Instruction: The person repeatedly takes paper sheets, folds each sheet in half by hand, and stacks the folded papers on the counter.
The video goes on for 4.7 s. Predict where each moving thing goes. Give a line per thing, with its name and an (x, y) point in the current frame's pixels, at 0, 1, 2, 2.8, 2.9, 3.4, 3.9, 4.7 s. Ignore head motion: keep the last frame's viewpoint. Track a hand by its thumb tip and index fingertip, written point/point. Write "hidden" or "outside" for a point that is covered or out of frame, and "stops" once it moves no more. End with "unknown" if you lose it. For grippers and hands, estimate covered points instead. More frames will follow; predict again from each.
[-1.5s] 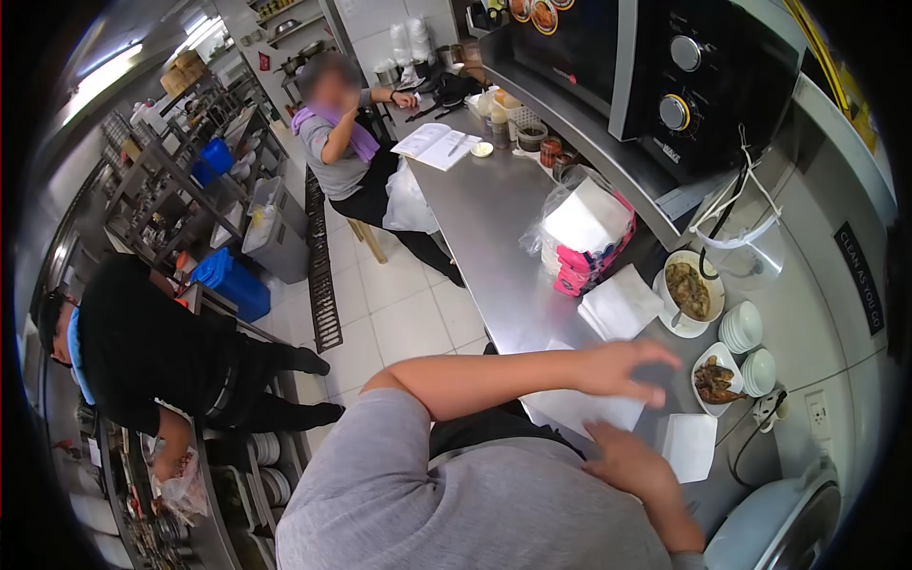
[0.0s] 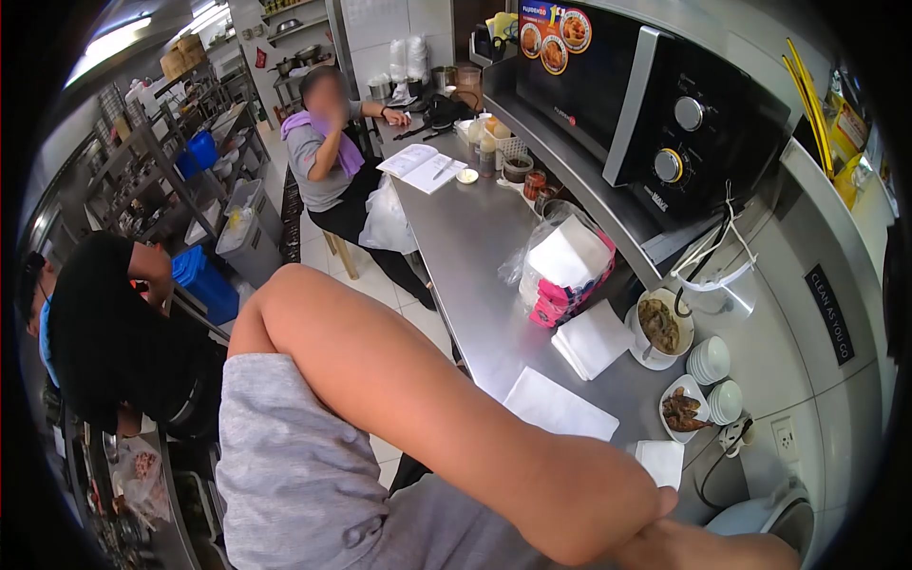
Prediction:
left hand: (620, 568)/(668, 557) (364, 254)/(364, 242) (445, 404)/(444, 398) (561, 418)/(571, 394) (561, 419)/(572, 394) (558, 427)/(570, 397) (558, 427)/(571, 397) unknown
right hand: outside/(575, 567) (719, 498)/(736, 461) (547, 428)/(561, 403) (547, 435)/(563, 409) (547, 433)/(564, 408) (606, 435)/(626, 413) (638, 480)/(661, 466) (648, 473)/(649, 474)

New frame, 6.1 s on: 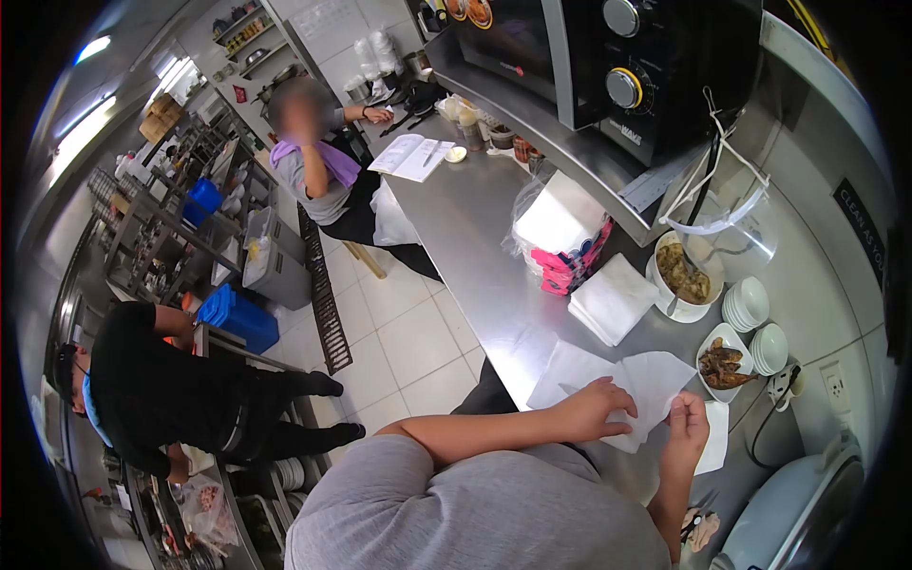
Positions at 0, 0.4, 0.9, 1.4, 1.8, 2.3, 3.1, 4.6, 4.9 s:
white paper napkin: (648, 390) (628, 395) (629, 390) (587, 407) (596, 399) stops
left hand: (620, 435)/(631, 415) (639, 414)/(640, 405) (636, 407)/(628, 390) (567, 345)/(567, 346) (551, 370)/(549, 353) (557, 362)/(554, 342) (583, 381)/(598, 357) (577, 376)/(571, 340) (576, 377)/(571, 340)
right hand: (676, 402)/(671, 399) (637, 428)/(647, 405) (649, 423)/(653, 413) (645, 427)/(645, 418) (644, 405)/(648, 400) (647, 399)/(661, 391) (605, 379)/(624, 357) (603, 402)/(635, 376) (610, 403)/(639, 377)

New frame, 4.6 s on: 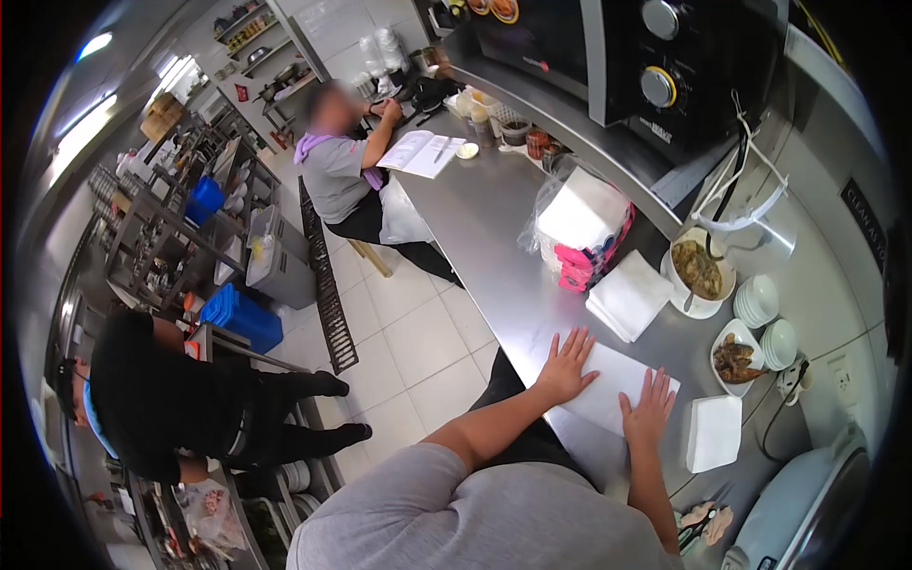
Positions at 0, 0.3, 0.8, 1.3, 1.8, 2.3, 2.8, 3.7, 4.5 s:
left hand: (596, 372)/(590, 337) (596, 374)/(590, 336) (570, 367)/(561, 332) (572, 367)/(563, 334) (570, 365)/(560, 332) (550, 337)/(543, 307) stops
right hand: (622, 398)/(653, 372) (629, 399)/(657, 372) (690, 435)/(717, 414) (695, 430)/(718, 416) (694, 434)/(712, 418) (497, 562)/(508, 558) (551, 489)/(559, 483) (488, 523)/(494, 531) (501, 500)/(500, 501)

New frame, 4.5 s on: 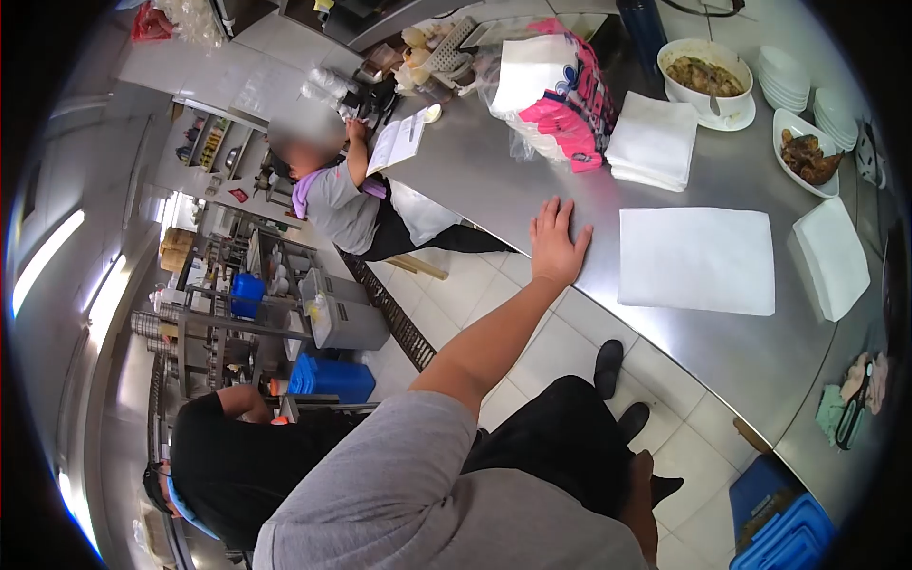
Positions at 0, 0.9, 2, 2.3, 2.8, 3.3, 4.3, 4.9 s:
white paper napkin: (834, 256) (834, 256) (834, 256) (834, 256) (834, 256) (837, 253) (823, 208) (728, 241)
left hand: (588, 230)/(567, 203) (588, 231)/(567, 203) (585, 229)/(568, 202) (591, 228)/(572, 202) (587, 227)/(567, 201) (585, 232)/(566, 202) (749, 241)/(755, 204) (738, 258)/(726, 240)
right hand: (635, 454)/(634, 456) (640, 442)/(643, 455) (636, 466)/(636, 470) (637, 464)/(640, 467) (730, 420)/(739, 413) (817, 269)/(829, 263) (854, 195)/(848, 200) (748, 269)/(759, 210)

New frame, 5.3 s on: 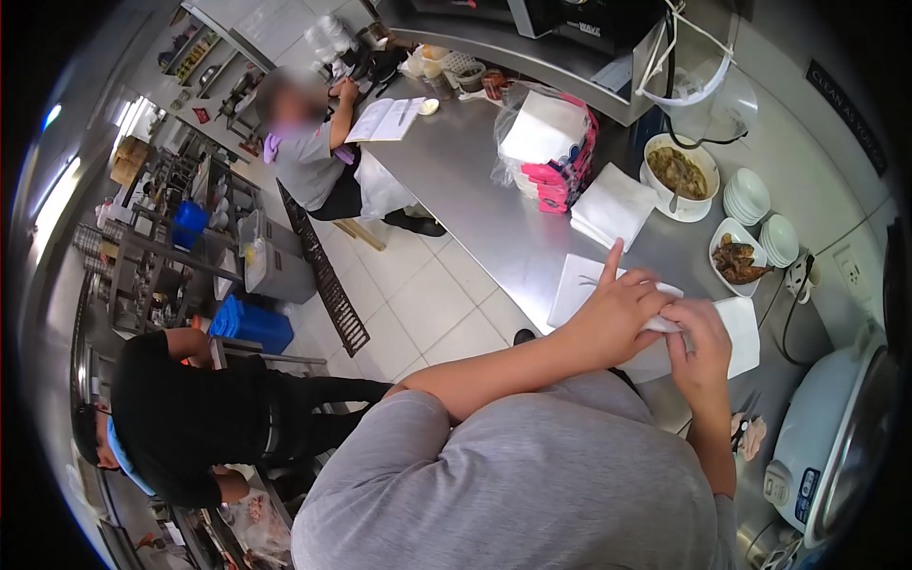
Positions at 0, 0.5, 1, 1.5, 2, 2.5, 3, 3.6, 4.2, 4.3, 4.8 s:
white paper napkin: (656, 325) (619, 315) (611, 313) (614, 308) (616, 307) (622, 301) stops
left hand: (652, 331)/(668, 306) (592, 285)/(587, 273) (571, 286)/(565, 284) (582, 274)/(564, 274) (582, 270)/(566, 269) (590, 268)/(584, 237) (611, 306)/(611, 268) (624, 319)/(625, 272) (625, 330)/(636, 293) (625, 330)/(636, 292) (662, 329)/(673, 300)
right hand: (670, 331)/(668, 304) (670, 337)/(668, 323) (668, 314)/(670, 319) (672, 311)/(678, 319) (673, 310)/(679, 317) (683, 292)/(695, 285) (606, 302)/(625, 270) (711, 360)/(730, 342) (722, 354)/(723, 355) (724, 356)/(725, 356) (741, 342)/(738, 342)

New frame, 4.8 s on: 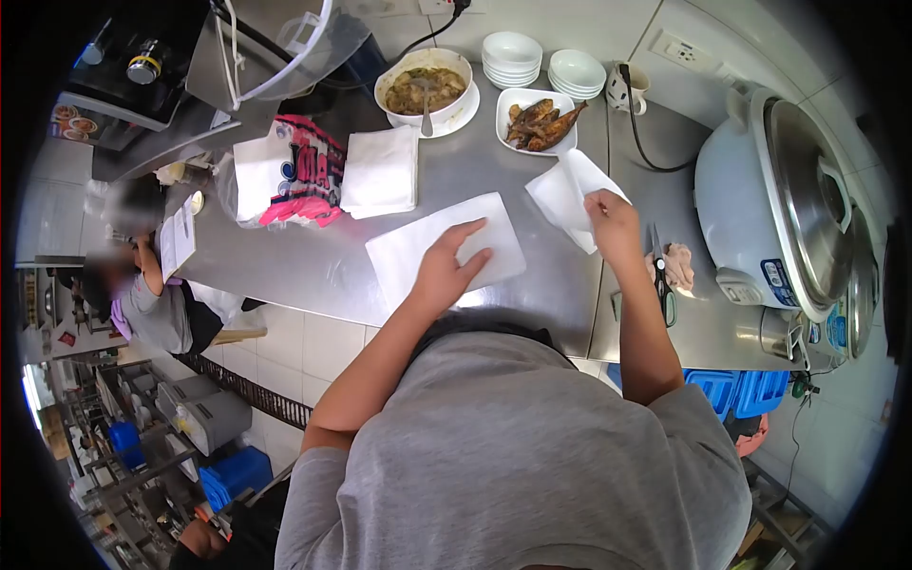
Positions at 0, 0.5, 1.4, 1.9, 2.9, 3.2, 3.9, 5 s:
white paper napkin: (587, 188) (491, 224) (464, 265) (465, 264) (477, 264) (493, 257) (390, 254) (446, 251)
left hand: (488, 258)/(480, 221) (497, 254)/(483, 234) (408, 270)/(433, 269) (410, 272)/(432, 272) (426, 289)/(420, 242) (439, 290)/(485, 265) (310, 299)/(304, 246) (386, 274)/(380, 257)
right hand: (590, 203)/(587, 204) (512, 217)/(502, 218) (459, 272)/(448, 248) (458, 276)/(451, 246) (572, 249)/(580, 225) (509, 272)/(502, 183) (478, 240)/(457, 224) (509, 220)/(515, 195)

